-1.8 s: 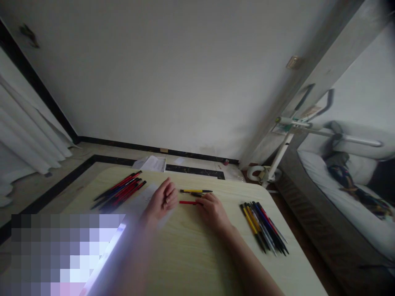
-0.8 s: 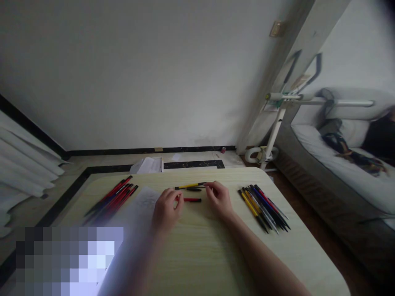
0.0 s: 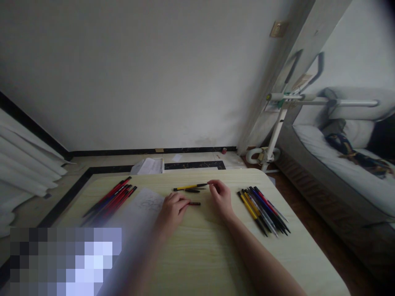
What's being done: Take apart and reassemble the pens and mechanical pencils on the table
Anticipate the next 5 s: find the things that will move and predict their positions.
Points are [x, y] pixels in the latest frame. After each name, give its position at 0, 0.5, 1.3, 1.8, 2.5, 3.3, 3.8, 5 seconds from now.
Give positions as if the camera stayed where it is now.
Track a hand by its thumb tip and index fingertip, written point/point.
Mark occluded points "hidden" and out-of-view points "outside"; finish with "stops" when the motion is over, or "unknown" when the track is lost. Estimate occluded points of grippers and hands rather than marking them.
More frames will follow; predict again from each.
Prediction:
red pen barrel: [190, 203] [190, 204] [166, 181] [162, 182] [156, 185] stops
left hand: [188, 205]/[193, 201] [188, 206]/[191, 204] [167, 184]/[165, 181] [160, 181]/[160, 179] [153, 182]/[154, 180] stops
right hand: [212, 186]/[208, 184] [212, 186]/[208, 185] [206, 192]/[200, 189] [204, 194]/[198, 189] [187, 198]/[181, 191] [180, 198]/[175, 194] [177, 200]/[174, 197] [175, 206]/[174, 205]

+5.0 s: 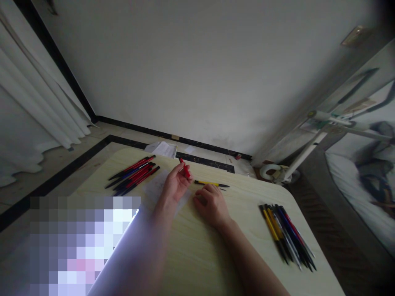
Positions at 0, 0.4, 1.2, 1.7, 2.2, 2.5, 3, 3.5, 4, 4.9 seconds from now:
red pen barrel: [185, 169] [186, 169] [186, 168] [187, 168] [187, 168] [191, 169] [196, 171] [197, 171] [198, 172] [201, 174]
left hand: [184, 166]/[184, 165] [184, 165]/[184, 164] [184, 166]/[184, 163] [184, 166]/[185, 164] [185, 166]/[185, 164] [189, 168]/[189, 166] [196, 170]/[195, 168] [197, 171]/[196, 169] [199, 171]/[197, 170] [201, 174]/[198, 163]
right hand: [198, 198]/[196, 196] [198, 197]/[197, 195] [199, 196]/[198, 197] [198, 196]/[198, 196] [200, 196]/[198, 196] [203, 193]/[200, 192] [207, 191]/[204, 189] stops

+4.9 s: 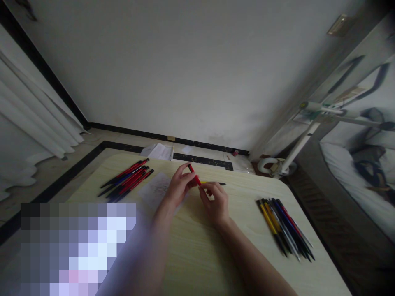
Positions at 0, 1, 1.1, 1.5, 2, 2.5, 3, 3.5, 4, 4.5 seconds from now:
red pen barrel: [194, 174] [196, 175] [196, 175] [196, 175] [189, 171] [184, 170] stops
left hand: [194, 174]/[191, 163] [195, 175]/[192, 164] [195, 175]/[193, 164] [195, 174]/[193, 165] [188, 171]/[188, 166] [182, 168]/[182, 165] [178, 168]/[177, 166] stops
right hand: [203, 190]/[200, 188] [204, 188]/[204, 188] [204, 188]/[204, 189] [204, 189]/[202, 187] [204, 189]/[203, 186] [209, 186]/[208, 183] [222, 187]/[220, 184] [225, 193]/[223, 189] stops

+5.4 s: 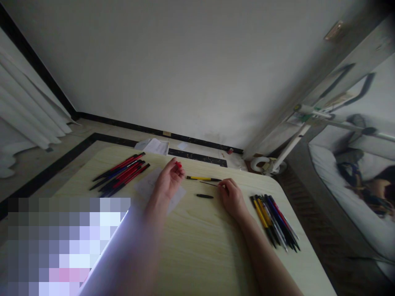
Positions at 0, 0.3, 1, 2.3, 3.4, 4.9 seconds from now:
black pen grip section: [205, 196] [205, 196] [203, 209] [203, 193] [205, 182] [205, 182]
thin ink refill: [213, 184] [209, 187] [218, 209] [217, 196] [224, 189] [206, 173]
right hand: [222, 187]/[219, 187] [222, 189]/[220, 190] [229, 207]/[228, 208] [229, 200]/[226, 199] [235, 195]/[233, 194] [219, 176]/[214, 183]

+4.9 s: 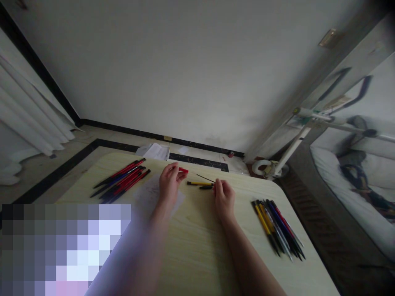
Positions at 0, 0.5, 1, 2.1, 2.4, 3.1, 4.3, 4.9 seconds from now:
red pen barrel: [181, 170] [184, 172] [184, 173] [189, 172] [190, 172] [185, 170] [179, 172] [177, 172]
thin ink refill: [207, 178] [205, 180] [204, 180] [204, 180] [204, 180] [202, 176] [185, 172] [183, 173]
left hand: [180, 168]/[178, 165] [182, 169]/[180, 167] [185, 170]/[183, 167] [192, 173]/[192, 167] [193, 174]/[193, 167] [188, 171]/[187, 166] [179, 170]/[181, 164] [178, 171]/[180, 165]
right hand: [219, 181]/[215, 188] [216, 182]/[213, 189] [215, 182]/[213, 189] [213, 182]/[210, 188] [212, 182]/[210, 188] [210, 187]/[209, 182] [211, 191]/[206, 189] [208, 193]/[205, 191]

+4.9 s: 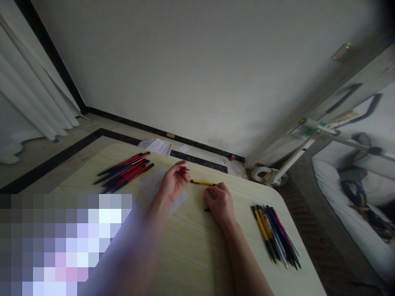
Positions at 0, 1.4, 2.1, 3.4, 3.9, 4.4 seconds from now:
thin ink refill: [188, 169] [201, 170] [196, 169] [206, 175] stops
left hand: [183, 167]/[185, 162] [189, 169]/[189, 162] [187, 167]/[188, 168] [195, 171]/[196, 168] stops
right hand: [209, 192]/[206, 190] [223, 183]/[222, 184] [219, 184]/[219, 184] [223, 182]/[220, 181] stops

